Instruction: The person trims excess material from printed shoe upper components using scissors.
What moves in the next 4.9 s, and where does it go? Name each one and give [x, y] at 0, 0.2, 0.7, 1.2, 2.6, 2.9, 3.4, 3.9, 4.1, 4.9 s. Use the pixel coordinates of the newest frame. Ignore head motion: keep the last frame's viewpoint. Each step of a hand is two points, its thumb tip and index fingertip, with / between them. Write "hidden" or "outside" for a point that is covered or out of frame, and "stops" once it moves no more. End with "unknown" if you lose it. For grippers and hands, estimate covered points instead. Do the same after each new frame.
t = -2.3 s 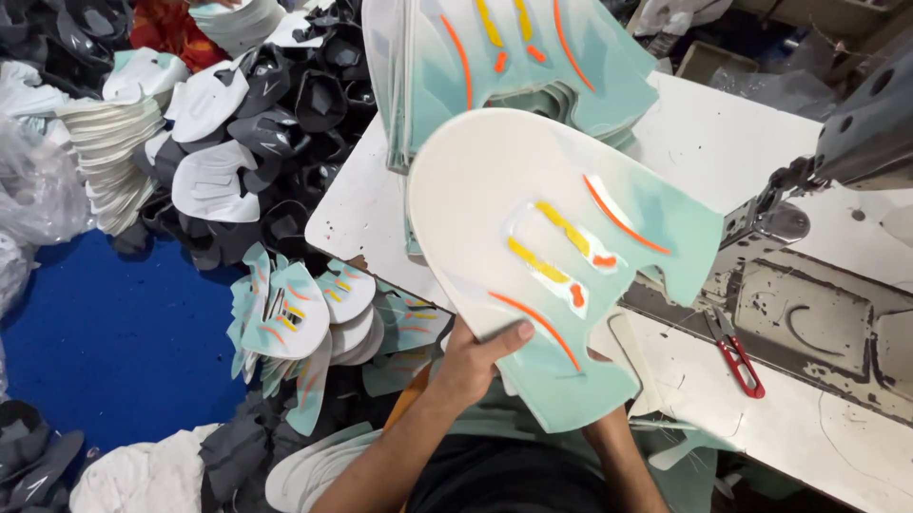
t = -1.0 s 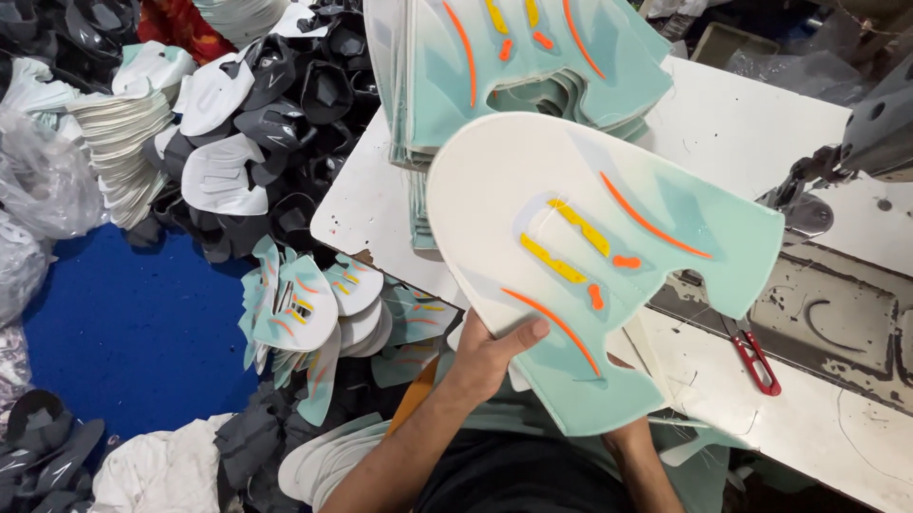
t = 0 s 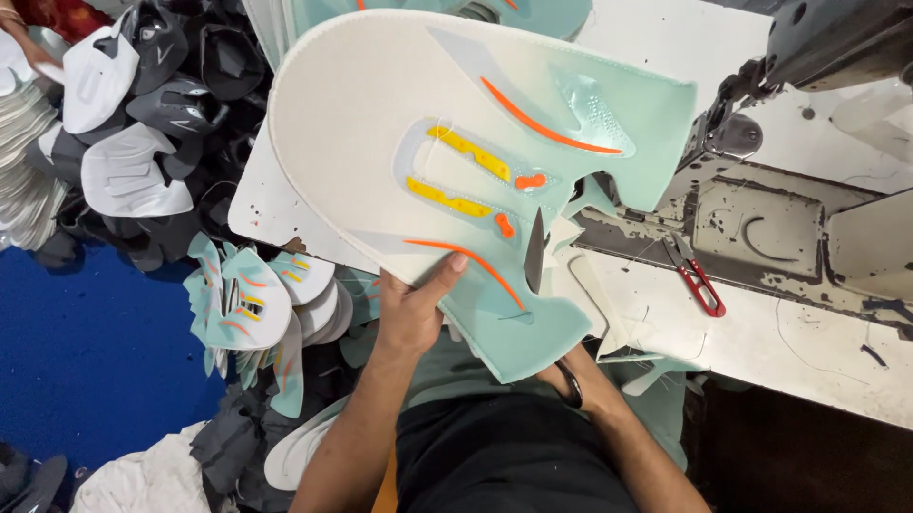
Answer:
white and mint shoe upper: [464, 178] [466, 179] [489, 187] [520, 197] [517, 214] [535, 230] [542, 239] [549, 265] [550, 264] [553, 251]
large black scissors: [538, 278] [538, 269] [549, 284] [558, 288] [535, 304] [543, 306] [548, 299] [556, 294] [555, 289] [540, 235]
left hand: [460, 262]/[455, 237] [467, 261]/[460, 233] [480, 265]/[476, 232] [480, 270]/[482, 236] [470, 225]/[437, 171] [483, 242]/[464, 199] [491, 252]/[473, 208] [500, 249]/[489, 195] [500, 250]/[491, 204] [478, 260]/[470, 223]
right hand: [525, 362]/[522, 328] [520, 353]/[521, 336] [534, 342]/[532, 332] [557, 347]/[550, 335] [535, 363]/[514, 351] [533, 359]/[517, 342] [538, 351]/[535, 352] [533, 350]/[526, 322] [527, 343]/[529, 325] [526, 329]/[531, 302]

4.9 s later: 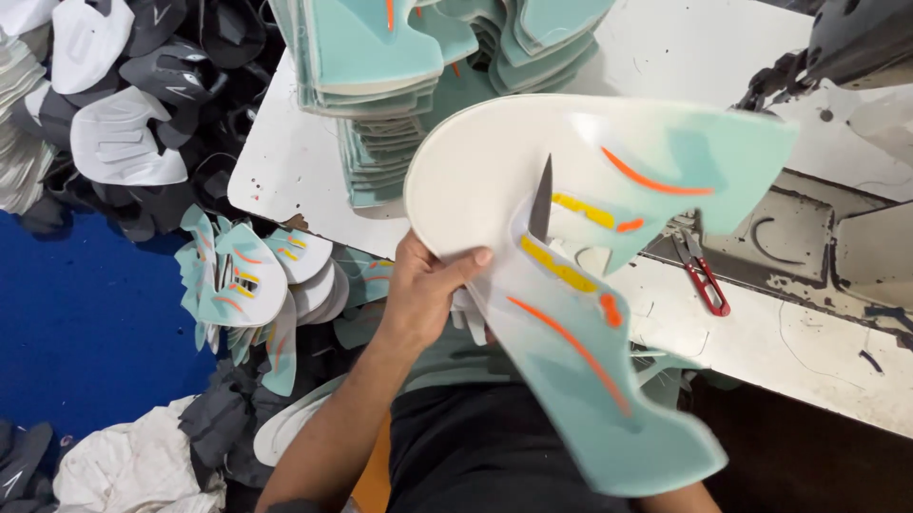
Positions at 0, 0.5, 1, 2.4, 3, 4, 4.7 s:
white and mint shoe upper: [559, 245] [544, 249] [551, 250] [523, 192] [533, 220] [540, 284] [515, 291]
large black scissors: [539, 228] [515, 240] [515, 250] [520, 233] [534, 248] [537, 262] [543, 254]
left hand: [483, 252]/[475, 213] [452, 260]/[443, 227] [444, 265]/[429, 223] [458, 243]/[449, 212] [477, 261]/[466, 226] [485, 278]/[483, 253] [466, 271]/[469, 246]
right hand: [522, 322]/[527, 295] [488, 323]/[480, 318] [483, 321]/[475, 329] [524, 326]/[520, 290] [530, 317]/[528, 283] [528, 318]/[521, 290] [556, 307]/[552, 290]

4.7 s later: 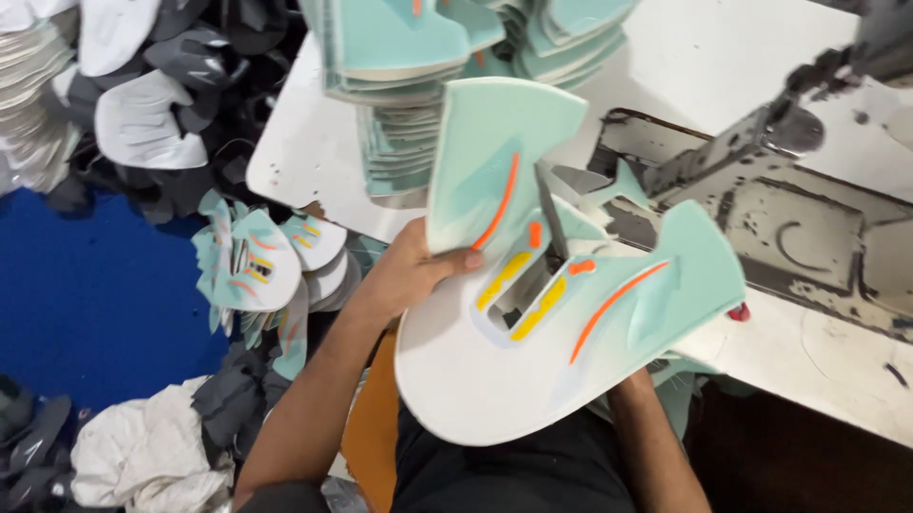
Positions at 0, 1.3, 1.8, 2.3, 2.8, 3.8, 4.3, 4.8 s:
white and mint shoe upper: [528, 285] [13, 178] [248, 241] stops
white and mint shoe upper: [407, 26] [407, 26] [407, 26] outside [472, 116] [503, 166] [529, 189] [540, 193]
large black scissors: [556, 249] [554, 255] [564, 248] [573, 249] [546, 248] [546, 266] [556, 273] [561, 281]
left hand: [481, 262]/[485, 237] [17, 247]/outside [190, 189]/[141, 195] outside [434, 213]/[408, 163] [464, 230]/[462, 200] [470, 236]/[472, 209] [476, 229]/[481, 203]
right hand: [567, 303]/[563, 287] [538, 296]/[540, 312] [541, 291]/[541, 307] [548, 292]/[549, 313] [531, 330]/[530, 303] [526, 330]/[526, 313] [540, 319]/[538, 305] [558, 342]/[540, 322]

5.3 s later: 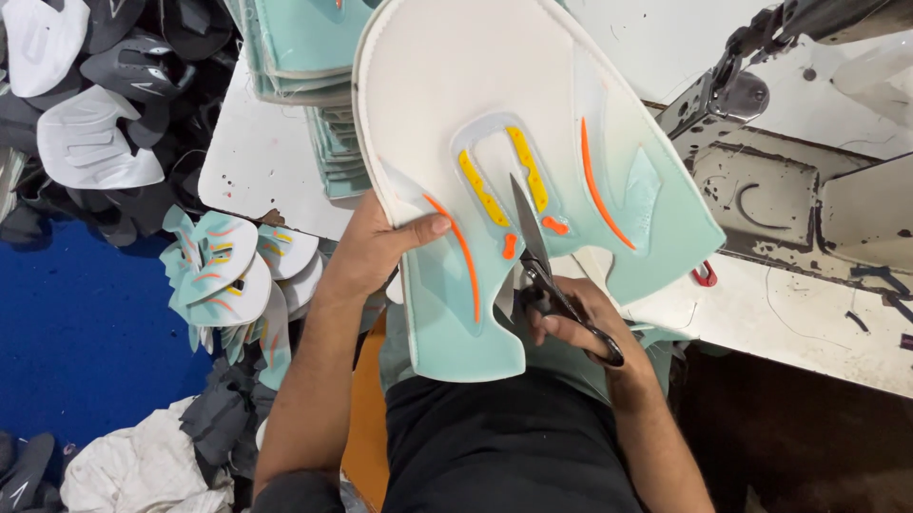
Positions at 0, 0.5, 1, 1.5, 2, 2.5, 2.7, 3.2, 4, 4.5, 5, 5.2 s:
white and mint shoe upper: [506, 185] [518, 190] [517, 196] [507, 171] [526, 193] [532, 208] [531, 207] [517, 210] [530, 232] [544, 234] [533, 247] [540, 238]
large black scissors: [539, 268] [541, 269] [537, 271] [520, 255] [527, 272] [531, 269] [537, 264] [530, 289] [540, 256] [545, 235] [538, 230] [531, 219]
left hand: [445, 224]/[450, 198] [451, 223]/[455, 193] [452, 228]/[458, 197] [444, 187]/[420, 152] [454, 196]/[436, 160] [462, 207]/[444, 158] [468, 214]/[450, 169] [463, 186]/[440, 137] [474, 212]/[460, 175] [468, 210]/[460, 169] [469, 219]/[455, 170] [459, 227]/[445, 185]
right hand: [550, 329]/[539, 322] [548, 327]/[530, 316] [533, 324]/[525, 311] [521, 315]/[494, 303] [525, 335]/[495, 297] [517, 319]/[509, 312] [519, 314]/[521, 321] [517, 330]/[497, 320] [519, 316]/[516, 296] [533, 316]/[545, 275] [529, 326]/[534, 270] [520, 320]/[524, 274]

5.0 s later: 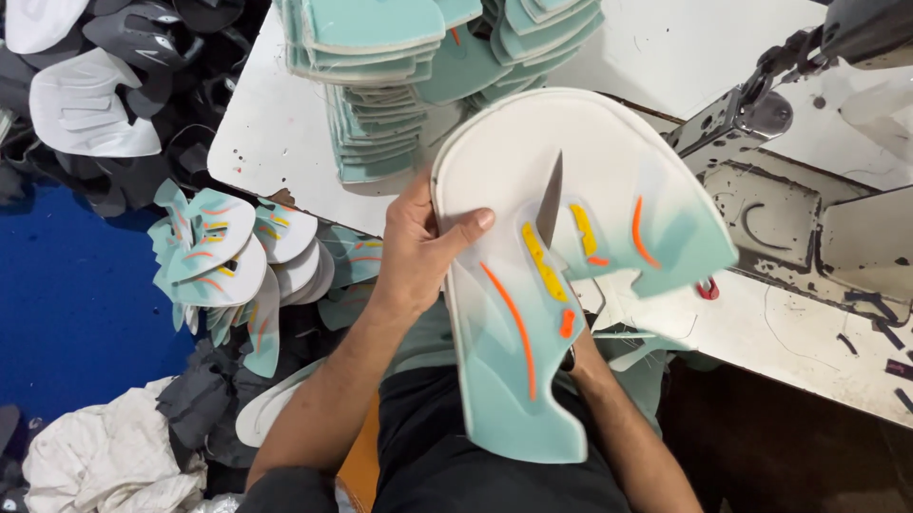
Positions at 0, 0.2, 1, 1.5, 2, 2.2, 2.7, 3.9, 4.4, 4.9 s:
white and mint shoe upper: [556, 249] [562, 241] [574, 236] [572, 227] [585, 206] [581, 194] [557, 169] [547, 200] [556, 240] [546, 242]
large black scissors: [546, 235] [542, 224] [535, 237] [527, 236] [532, 239] [533, 237] [544, 222] [536, 239] [546, 241] [538, 247]
left hand: [492, 216]/[480, 167] [480, 224]/[467, 181] [464, 236]/[449, 187] [462, 248]/[451, 205] [480, 243]/[468, 201] [477, 237]/[475, 189] [493, 240]/[481, 205] [472, 223]/[475, 204] [493, 238]/[493, 225] [481, 234]/[479, 226]
right hand: [531, 329]/[538, 275] [524, 322]/[529, 278] [500, 307]/[498, 309] [512, 313]/[508, 305] [530, 325]/[531, 282] [521, 321]/[527, 281] [525, 300]/[521, 268] [545, 281]/[534, 251] [553, 293]/[539, 261] [576, 309]/[554, 283]

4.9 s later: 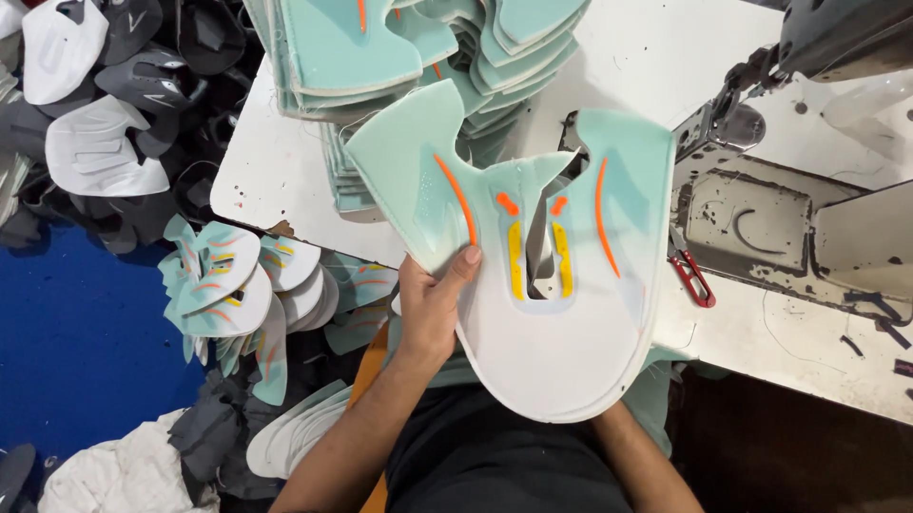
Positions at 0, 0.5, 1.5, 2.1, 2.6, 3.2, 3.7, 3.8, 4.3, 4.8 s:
white and mint shoe upper: [536, 256] [542, 265] [512, 285] [529, 290] [530, 276] [51, 246] [227, 296] stops
large black scissors: [536, 259] [542, 258] [526, 250] [535, 257] [518, 285] [513, 266] [527, 269] [533, 266] [530, 269] [554, 273]
left hand: [473, 252]/[472, 244] [482, 260]/[482, 250] [457, 257]/[457, 232] [480, 264]/[484, 236] [466, 256]/[461, 228] [50, 310]/[21, 353] outside [374, 15]/outside [369, 11]/outside [478, 179]/[489, 165]
right hand: [577, 320]/[554, 294] [563, 326]/[545, 294] [542, 331]/[543, 316] [531, 313]/[535, 312] [528, 312]/[533, 321] [503, 309]/[507, 319] [516, 314]/[520, 324] [519, 311]/[523, 323] [517, 315]/[522, 325] [533, 309]/[531, 321]

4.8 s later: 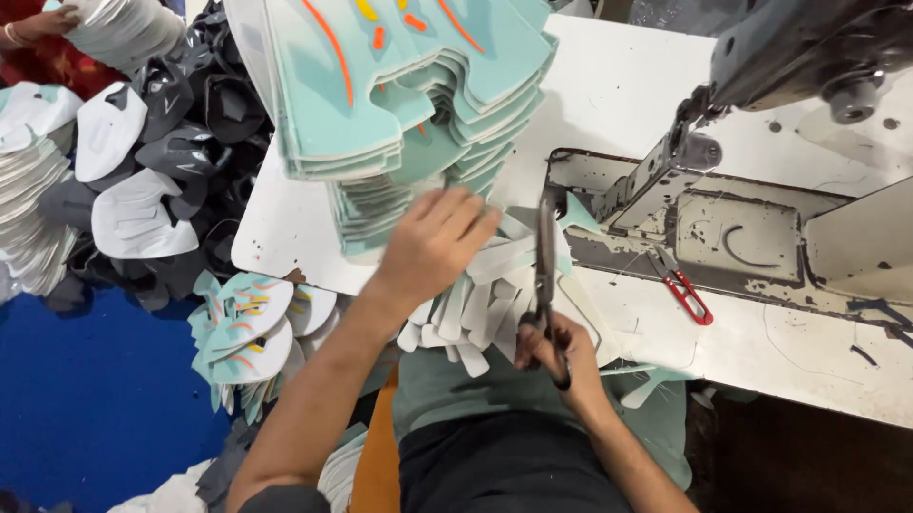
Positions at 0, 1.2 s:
large black scissors: [545, 292] [579, 292]
stack of mint shoe uppers: [407, 121] [351, 112]
pile of fabric offcuts: [478, 285] [483, 234]
left hand: [464, 209]/[472, 195] [516, 272]/[470, 203]
right hand: [526, 328]/[527, 340] [550, 330]/[550, 347]

